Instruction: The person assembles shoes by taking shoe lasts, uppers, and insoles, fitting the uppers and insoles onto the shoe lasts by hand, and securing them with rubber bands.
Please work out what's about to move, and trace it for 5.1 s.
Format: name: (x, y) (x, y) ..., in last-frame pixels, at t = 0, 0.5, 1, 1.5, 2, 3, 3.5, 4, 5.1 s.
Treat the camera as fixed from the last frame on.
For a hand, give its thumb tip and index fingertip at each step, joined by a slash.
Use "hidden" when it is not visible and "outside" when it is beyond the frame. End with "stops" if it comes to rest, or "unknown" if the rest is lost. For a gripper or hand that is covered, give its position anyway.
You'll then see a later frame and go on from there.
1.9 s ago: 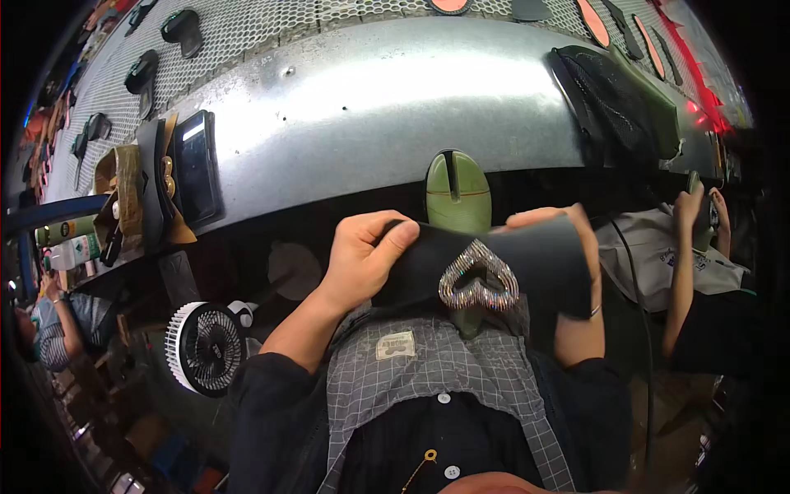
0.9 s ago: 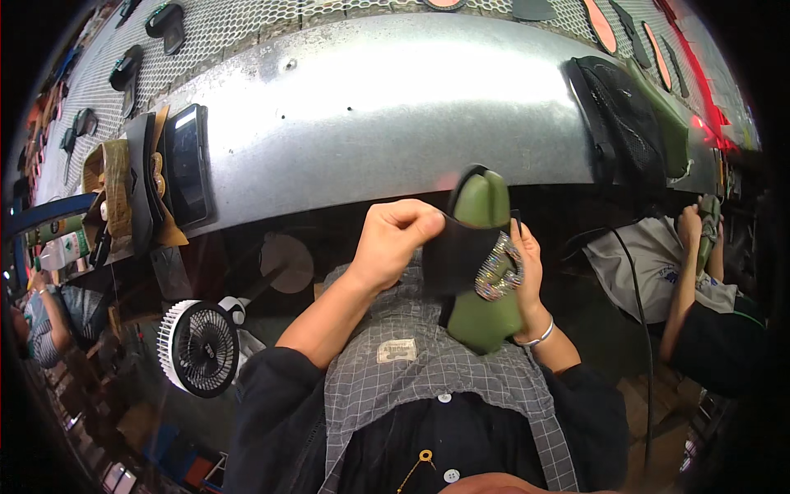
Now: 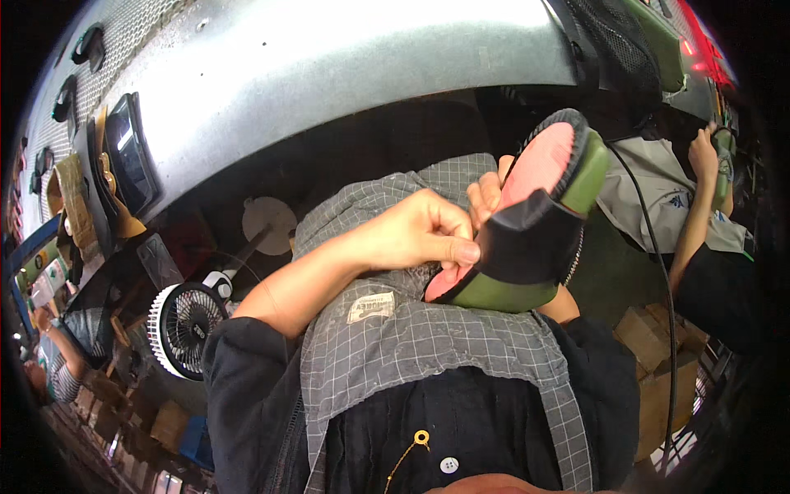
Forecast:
green shoe last: (537, 241) (417, 193) (398, 241) (387, 241) (424, 182) (440, 188) (433, 168) (398, 195) (410, 14)
black upper with rhinestone heart: (528, 241) (420, 212) (424, 279) (402, 238) (434, 177) (444, 167) (447, 162) (189, 41) hidden
black and pink insole: (512, 204) (443, 129) (412, 209) (378, 178) (461, 173) (445, 187) (452, 177) (218, 70) outside
left hand: (479, 251)/(457, 264) (461, 116)/(447, 60) (405, 268)/(409, 191) (340, 182)/(359, 143) (418, 117)/(417, 41) (430, 187)/(386, 109) (443, 208)/(390, 110) (164, 82)/(200, 34) outside
right hand: (528, 184)/(513, 197) (489, 162)/(490, 200) (450, 227)/(479, 241) (467, 253)/(473, 256) (435, 249)/(433, 149) (468, 173)/(459, 134) (479, 206)/(438, 174) (453, 299)/(421, 188) outside

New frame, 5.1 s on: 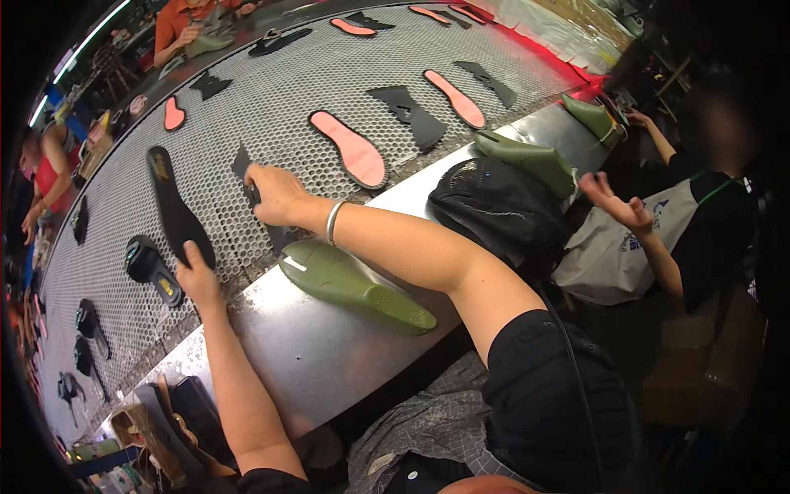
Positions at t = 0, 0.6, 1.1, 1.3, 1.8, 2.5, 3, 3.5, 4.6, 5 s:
green shoe last: (352, 287) (360, 276) (462, 306) (565, 186) (579, 130) (589, 129) (602, 141) stops
green shoe last: (528, 161) (528, 161) (528, 161) (528, 161) (528, 161) (528, 161) (533, 139) (546, 139) (506, 358) (505, 347)
black and pink insole: (176, 207) (167, 217) (221, 245) (200, 263) (373, 407) (441, 365) (436, 345) (437, 295) (500, 364) hidden
black upper with rhinestone heart: (259, 198) (237, 245) (319, 313) stops
white rubber band: hidden hidden hidden hidden (576, 167) (576, 167) (570, 181) (560, 207) (539, 410) (534, 399)
left hand: (185, 242)/(185, 237) (174, 252)/(183, 233) (223, 314)/(213, 296) (204, 348)/(193, 317) (293, 395)/(290, 376) (387, 378)/(430, 358) (407, 343)/(420, 317) (423, 293)/(413, 257) (493, 356)/(498, 313) (484, 348)/(476, 334)
right hand: (258, 210)/(253, 186) (399, 322)/(368, 271) (507, 339)/(481, 289) (569, 230)/(575, 188) (575, 133)/(578, 115) (575, 118)/(575, 125) (565, 159)/(547, 127) (562, 170)/(547, 149) (537, 382)/(531, 362) (537, 381)/(522, 354)

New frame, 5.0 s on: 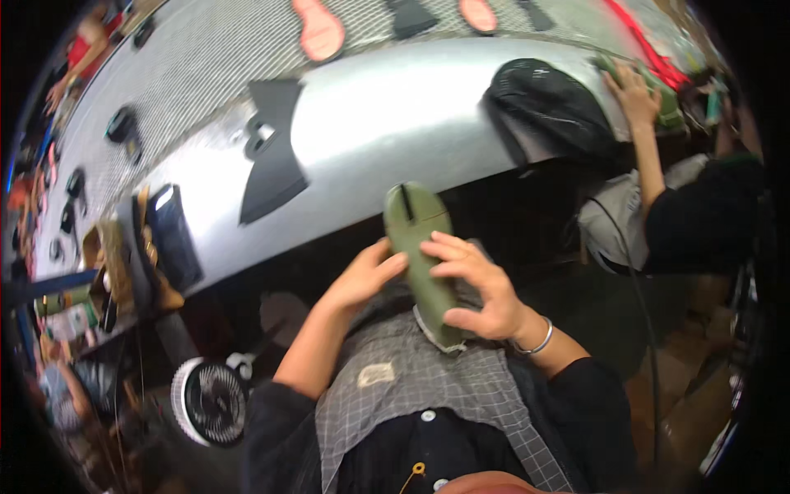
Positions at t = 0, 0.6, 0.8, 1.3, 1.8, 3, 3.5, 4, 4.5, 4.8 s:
green shoe last: (426, 262) (425, 262) (425, 262) (425, 262) (425, 262) (425, 262) (425, 262) (442, 271) (491, 290) (494, 297)
black and pink insole: hidden hidden hidden hidden hidden hidden hidden (409, 241) (471, 269) (482, 268)
black upper with rhinestone heart: (270, 146) (266, 136) (262, 129) (222, 135) (230, 229) (426, 258) (429, 262) (435, 276) (480, 297) (481, 290)
white rubber band: (438, 340) (443, 340) (443, 340) (443, 340) (443, 340) (443, 340) (443, 340) (446, 349) (467, 367) (454, 365)
left hand: (407, 257)/(414, 242) (273, 189)/(244, 150) (280, 184)/(277, 145) (208, 181)/(193, 166) (169, 295)/(175, 263) (375, 242)/(381, 238) (379, 241)/(380, 233) (393, 256)/(392, 258) (431, 322)/(425, 317) (438, 324)/(430, 344)
right hand: (444, 319)/(436, 276) (662, 182)/(660, 178) (652, 205)/(648, 203) (671, 221)/(665, 227) (617, 233)/(619, 239) (477, 235)/(473, 231) (474, 223)/(462, 230) (457, 229)/(443, 240) (460, 292)/(448, 279) (494, 260)/(484, 273)

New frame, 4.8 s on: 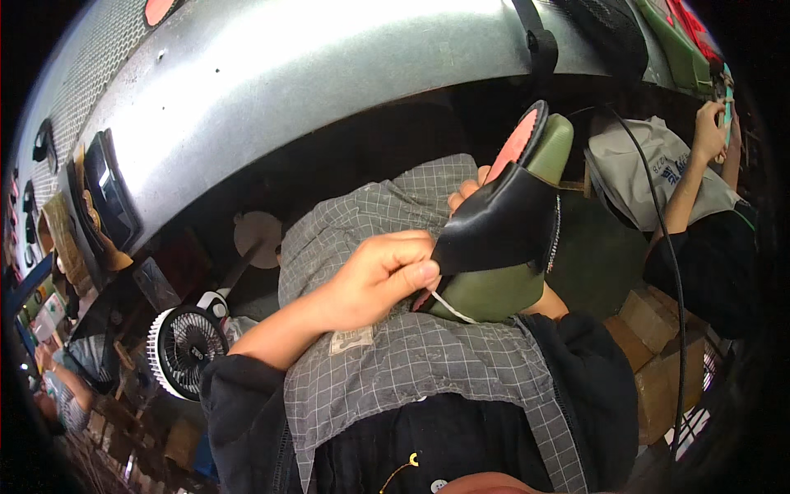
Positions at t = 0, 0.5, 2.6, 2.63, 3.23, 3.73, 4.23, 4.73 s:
green shoe last: (512, 235) (480, 192) (425, 214) (421, 213) (411, 214) (474, 259) (469, 250) (348, 120)
black and pink insole: (494, 191) hidden (416, 196) (412, 195) (389, 197) (415, 223) (411, 219) (276, 139)
black upper with rhinestone heart: (500, 225) (483, 195) (415, 179) (409, 177) (389, 177) (453, 207) (448, 205) (279, 71)
white rubber band: (452, 309) (451, 311) (430, 288) (429, 288) (422, 286) (449, 325) (447, 321) (452, 241)
left hand: (439, 266)/(426, 289) (446, 194)/(413, 43) (398, 194)/(357, 114) (397, 204)/(357, 120) (396, 218)/(355, 119) (409, 206)/(400, 123) (437, 172)/(406, 116) (392, 157)/(374, 65)
right hand: (510, 184)/(496, 197) (525, 145)/(506, 146) (448, 183)/(428, 136) (443, 191)/(425, 138) (433, 233)/(442, 136) (435, 109)/(441, 136) (430, 105)/(438, 136) (474, 230)/(435, 142)

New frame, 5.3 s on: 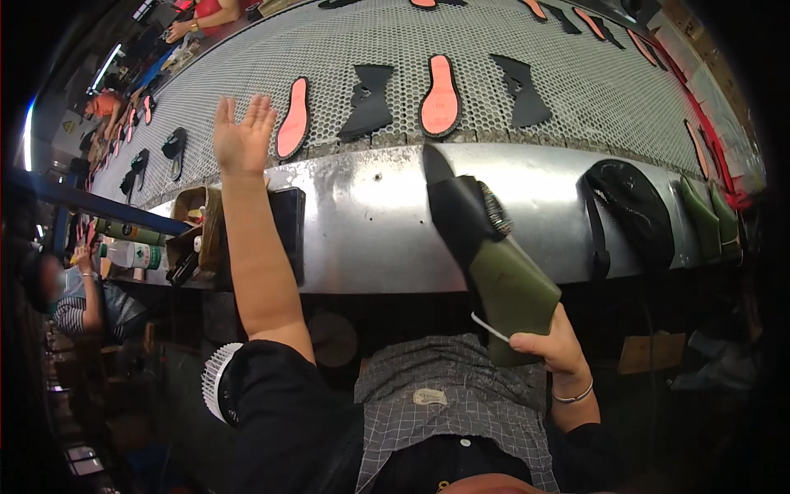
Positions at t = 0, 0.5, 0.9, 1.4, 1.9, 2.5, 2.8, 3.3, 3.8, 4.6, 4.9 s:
green shoe last: (496, 272) (473, 258) (548, 227) (562, 227) (571, 226) (580, 295) (540, 308) (559, 320) (549, 346) stops
black and pink insole: (459, 247) (241, 105) (225, 136) stops
black upper with rhinestone heart: (469, 215) (225, 94) (213, 135) stops
black and pink insole: (294, 119) (294, 119) (295, 100) (371, 71) (402, 118) (485, 357) (526, 322) (544, 329) hidden hidden hidden
black upper with rhinestone heart: (367, 101) (367, 101) (367, 101) (366, 110) (427, 203) (427, 203) (427, 203) (427, 203) (427, 203) (450, 206) (532, 423)
white rubber band: (491, 329) (481, 338) hidden hidden hidden hidden hidden (571, 367) (524, 417) (534, 421) (534, 421)
left hand: (236, 96)/(250, 90) (208, 96)/(244, 93) (312, 124)/(286, 122) (374, 94)/(356, 92) (398, 189)/(383, 183) (462, 346)/(499, 313) (522, 301)/(536, 270) (508, 252)/(550, 247) (535, 338)/(560, 317) (428, 231)/(417, 230) (527, 415)/(514, 398)
right hand: (513, 341)/(506, 290) (496, 336)/(496, 268) (569, 291)/(588, 239) (574, 285)/(592, 241) (583, 273)/(601, 233) (566, 360)/(589, 307) (546, 384)/(565, 320) (567, 347)/(570, 351) (525, 393)/(528, 380) (559, 391)/(575, 364) (564, 428)/(577, 401)

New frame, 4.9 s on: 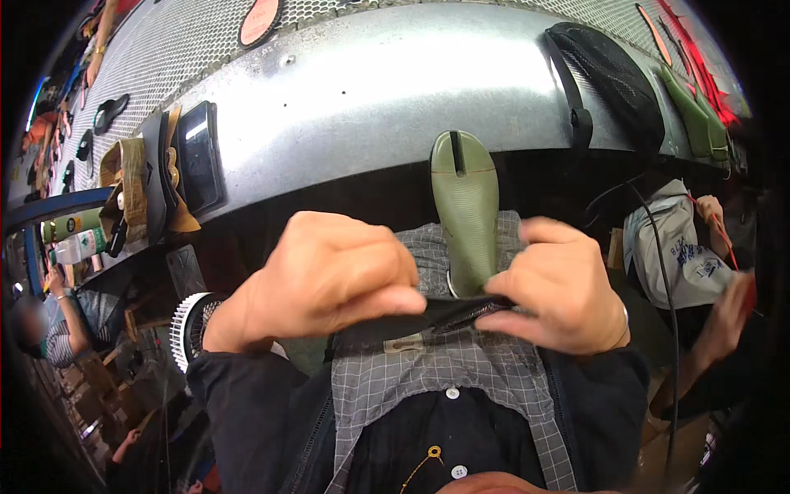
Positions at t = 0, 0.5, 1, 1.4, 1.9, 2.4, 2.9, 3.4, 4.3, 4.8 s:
green shoe last: (467, 212) (467, 212) (467, 212) (468, 217) (531, 251) (536, 258) (463, 226) (457, 231) (485, 214) (488, 223)
black and pink insole: hidden hidden hidden (453, 199) (515, 233) (525, 239) (467, 185) (452, 207) (471, 215) (484, 223)
black upper with rhinestone heart: (432, 319) (479, 229) (470, 223) (473, 227) (521, 267) (534, 271) (458, 245) (456, 266) (469, 207) (483, 202)
white rubber band: (454, 290) (454, 290) (454, 290) (454, 284) (495, 315) (482, 309) (498, 272) (496, 282) (509, 259) (496, 267)
left hand: (420, 308)/(396, 284) (427, 196)/(429, 200) (424, 189)/(429, 185) (427, 184)/(440, 192) (504, 232)/(503, 178) (494, 283)/(476, 290) (465, 187)/(458, 165) (449, 215)/(445, 192) (439, 185)/(438, 138) (476, 204)/(446, 137)
right hand: (496, 325)/(503, 287) (531, 222)/(542, 216) (516, 190)/(508, 191) (511, 196)/(504, 206) (508, 248)/(498, 234) (522, 232)/(511, 230) (512, 207)/(517, 235) (487, 261)/(502, 266) (527, 185)/(479, 169) (505, 191)/(489, 175)

